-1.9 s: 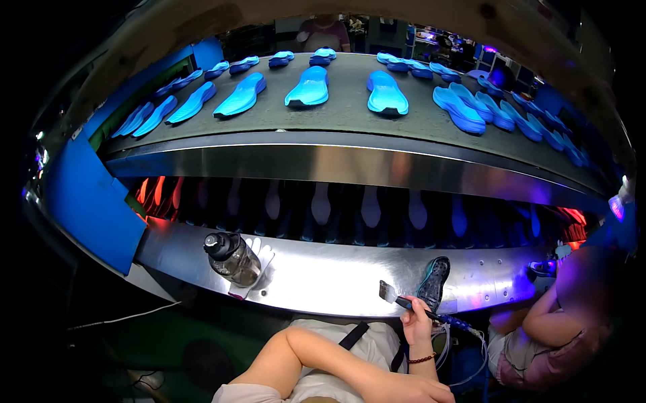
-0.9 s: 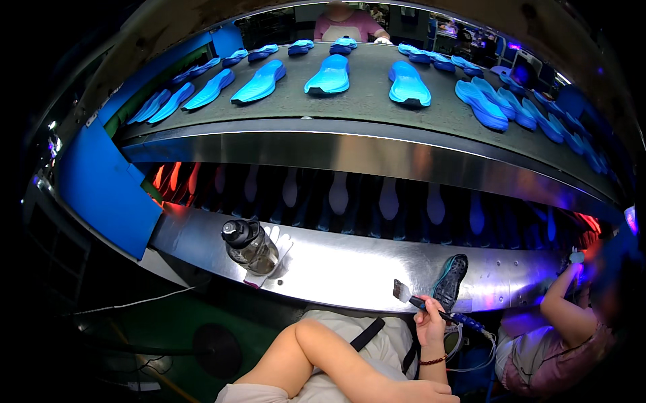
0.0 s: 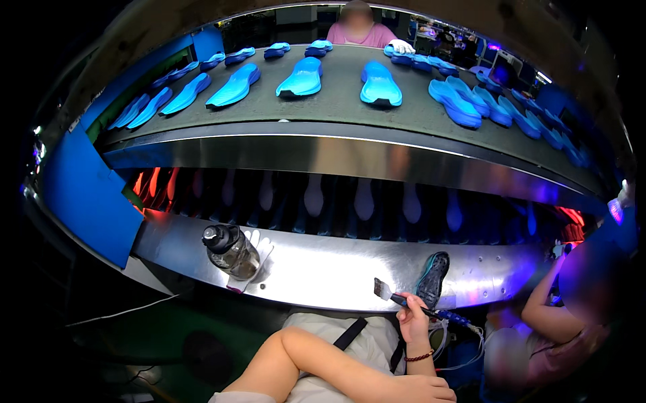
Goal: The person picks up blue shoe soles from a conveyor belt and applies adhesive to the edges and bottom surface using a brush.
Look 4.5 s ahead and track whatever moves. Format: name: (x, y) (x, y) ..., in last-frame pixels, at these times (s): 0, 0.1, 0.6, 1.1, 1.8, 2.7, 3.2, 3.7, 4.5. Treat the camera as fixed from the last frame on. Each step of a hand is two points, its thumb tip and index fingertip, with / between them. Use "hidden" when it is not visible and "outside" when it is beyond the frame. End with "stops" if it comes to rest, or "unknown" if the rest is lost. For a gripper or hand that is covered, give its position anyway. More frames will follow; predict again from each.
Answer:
black-handled glue brush: (400, 300) (400, 300) (405, 301) (407, 302) (414, 290) (408, 308) (410, 307) (417, 306) (432, 302)
left hand: outside outside outside outside outside outside outside (402, 255)/(412, 246) (369, 314)/(363, 317)
right hand: (410, 298)/(405, 296) (411, 298)/(405, 295) (416, 299)/(409, 297) (417, 300)/(411, 297) (431, 293)/(423, 290) (417, 306)/(410, 302) (419, 305)/(411, 302) (426, 304)/(419, 301) (441, 301)/(436, 298)

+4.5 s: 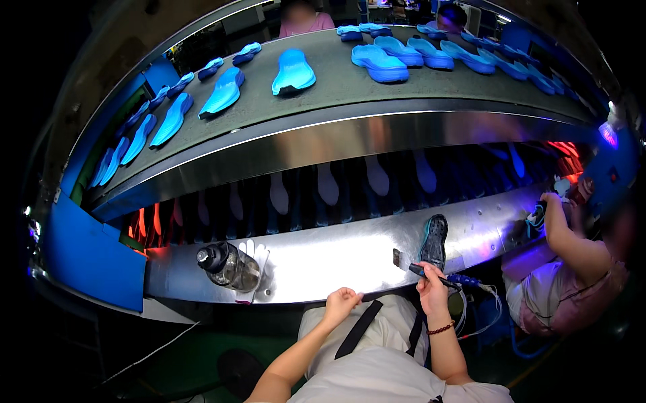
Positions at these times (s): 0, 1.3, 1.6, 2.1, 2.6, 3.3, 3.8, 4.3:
black-handled glue brush: (419, 270) (420, 269) (419, 270) (409, 265) (416, 266) (417, 265) (434, 263) (438, 266)
blue shoe sole: (380, 63) (380, 63) (380, 63) (380, 63) (380, 63) (380, 63) (380, 63) (355, 54)
left hand: (361, 294)/(355, 298) (335, 308)/(333, 308) (337, 308)/(331, 308) (328, 307)/(322, 308) (333, 306)/(325, 307) (343, 312)/(332, 309) (406, 102)/(405, 78) (369, 72)/(356, 64)
right hand: (428, 268)/(422, 265) (428, 265)/(423, 262) (428, 266)/(423, 264) (414, 262)/(409, 260) (422, 264)/(415, 260) (424, 263)/(418, 260) (442, 262)/(436, 259) (444, 265)/(439, 261)

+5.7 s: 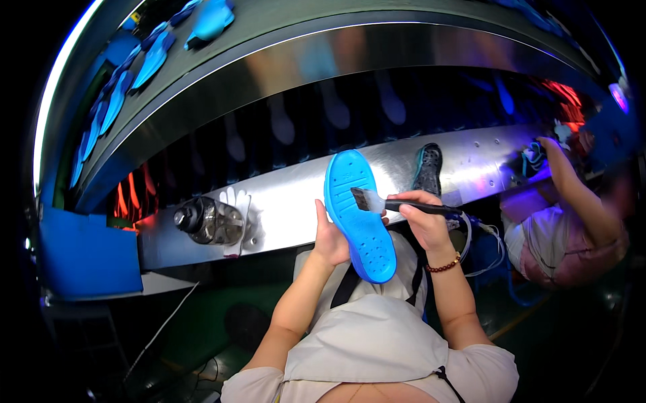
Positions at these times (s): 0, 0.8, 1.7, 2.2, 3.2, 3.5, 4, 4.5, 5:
black-handled glue brush: (398, 206) (356, 237) (375, 233) (379, 254) (375, 248) (384, 260) (398, 240) (403, 235) (376, 219)
blue shoe sole: (359, 216) (328, 207) (337, 214) (294, 197) (338, 158) (376, 200) (360, 219) (335, 208) (326, 202)
left hand: (310, 200)/(372, 197) (286, 201)/(334, 186) (282, 202)/(336, 185) (242, 214)/(298, 167) (299, 197)/(329, 176) (331, 206)/(360, 198) (325, 214)/(350, 217) (281, 205)/(316, 203) (282, 184)/(335, 174)
right hand: (402, 209)/(396, 196) (345, 236)/(342, 226) (370, 238)/(360, 226) (379, 265)/(368, 253) (371, 259)/(363, 243) (382, 272)/(370, 262) (401, 253)/(389, 246) (403, 242)/(392, 232) (376, 222)/(370, 210)

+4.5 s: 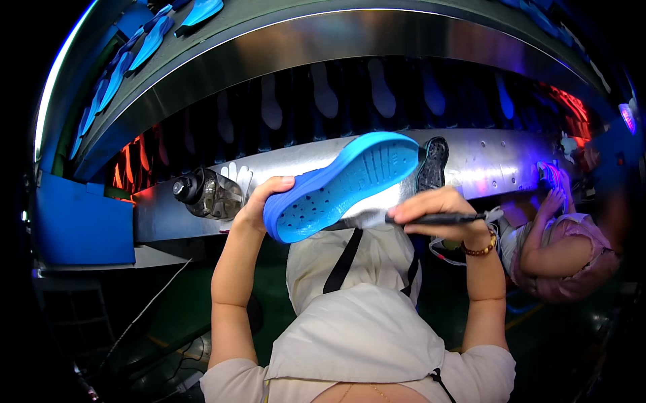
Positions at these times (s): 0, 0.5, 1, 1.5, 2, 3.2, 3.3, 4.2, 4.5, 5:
black-handled glue brush: (408, 219) (382, 201) (379, 253) (372, 241) (381, 215) (386, 233) (388, 240) (402, 182) (424, 195) (430, 193)
blue shoe sole: (341, 187) (331, 183) (317, 186) (304, 177) (296, 158) (366, 202) (364, 208) (351, 185) (298, 40) outside
left hand: (289, 178)/(323, 181) (290, 159)/(343, 155) (276, 167)/(325, 154) (254, 161)/(312, 140) (244, 145)/(302, 121) (342, 183)/(361, 192) (343, 188)/(359, 198) (324, 176)/(348, 176) (237, 50)/(300, 38) outside
right hand: (407, 226)/(398, 215) (382, 204)/(376, 192) (368, 251)/(363, 243) (371, 245)/(363, 235) (384, 223)/(377, 211) (385, 247)/(374, 240) (390, 244)/(379, 238) (400, 183)/(397, 176) (432, 196)/(426, 188) (434, 193)/(429, 187)

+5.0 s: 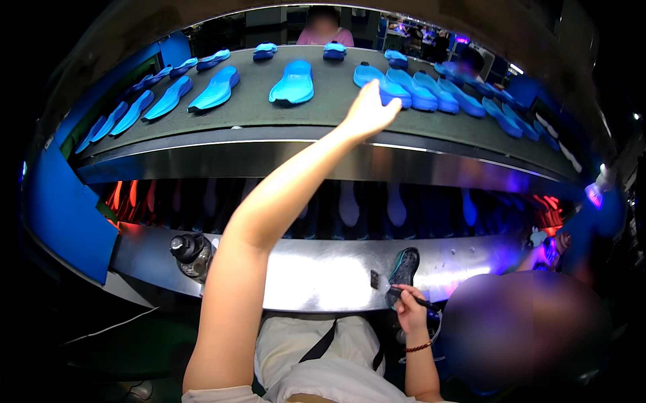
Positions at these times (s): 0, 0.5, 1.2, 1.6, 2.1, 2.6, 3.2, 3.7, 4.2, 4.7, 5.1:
black-handled glue brush: (400, 292) (394, 291) (384, 288) (354, 263) (359, 289) (356, 310) (363, 322) (360, 303) (359, 326) (376, 307) (388, 307)
blue shoe sole: (382, 87) (373, 90) (320, 286) (329, 294) (325, 292) (326, 286) (304, 260) (316, 243) (359, 283) (343, 296) (335, 291)
left hand: (400, 98)/(377, 79) (394, 114)/(383, 105) (308, 279)/(335, 282) (295, 278)/(339, 283) (290, 270)/(340, 278) (286, 265)/(334, 266) (254, 251)/(314, 243) (275, 254)/(325, 247) (326, 277)/(344, 279) (325, 279)/(336, 291) (297, 263)/(319, 276)
right hand: (404, 292)/(400, 287) (403, 289)/(395, 284) (388, 293)/(384, 280) (345, 266)/(345, 259) (353, 298)/(351, 288) (355, 311)/(347, 301) (361, 324)/(356, 314) (364, 306)/(356, 297) (359, 336)/(351, 325) (376, 319)/(367, 311) (386, 317)/(379, 307)

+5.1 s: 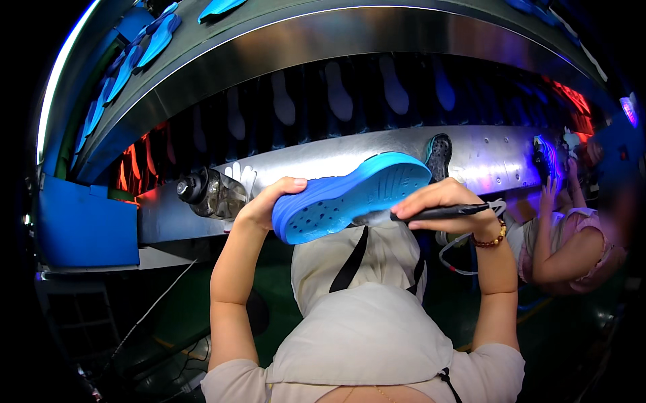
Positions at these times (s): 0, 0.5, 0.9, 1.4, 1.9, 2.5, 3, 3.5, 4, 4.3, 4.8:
black-handled glue brush: (416, 214) (382, 210) (379, 219) (401, 215) (388, 211) (387, 214) (389, 238) (406, 253) (417, 211) (398, 188) (427, 195)
blue shoe sole: (351, 197) (349, 195) (334, 190) (310, 173) (327, 141) (342, 136) (374, 163) (373, 213) (360, 194) (371, 169) (356, 100)
left hand: (299, 171)/(331, 181) (305, 164)/(362, 166) (282, 161)/(340, 147) (248, 153)/(313, 130) (280, 161)/(328, 139) (299, 162)/(331, 144) (320, 156)/(357, 156) (351, 190)/(363, 199) (330, 178)/(346, 183) (329, 167)/(359, 167) (287, 123)/(326, 103)
right hand: (415, 227)/(405, 214) (376, 216)/(373, 208) (375, 228)/(368, 215) (393, 238)/(385, 225) (391, 217)/(381, 205) (384, 225)/(381, 211) (380, 258)/(373, 248) (404, 252)/(391, 252) (418, 218)/(407, 208) (398, 190)/(388, 183) (435, 192)/(421, 186)

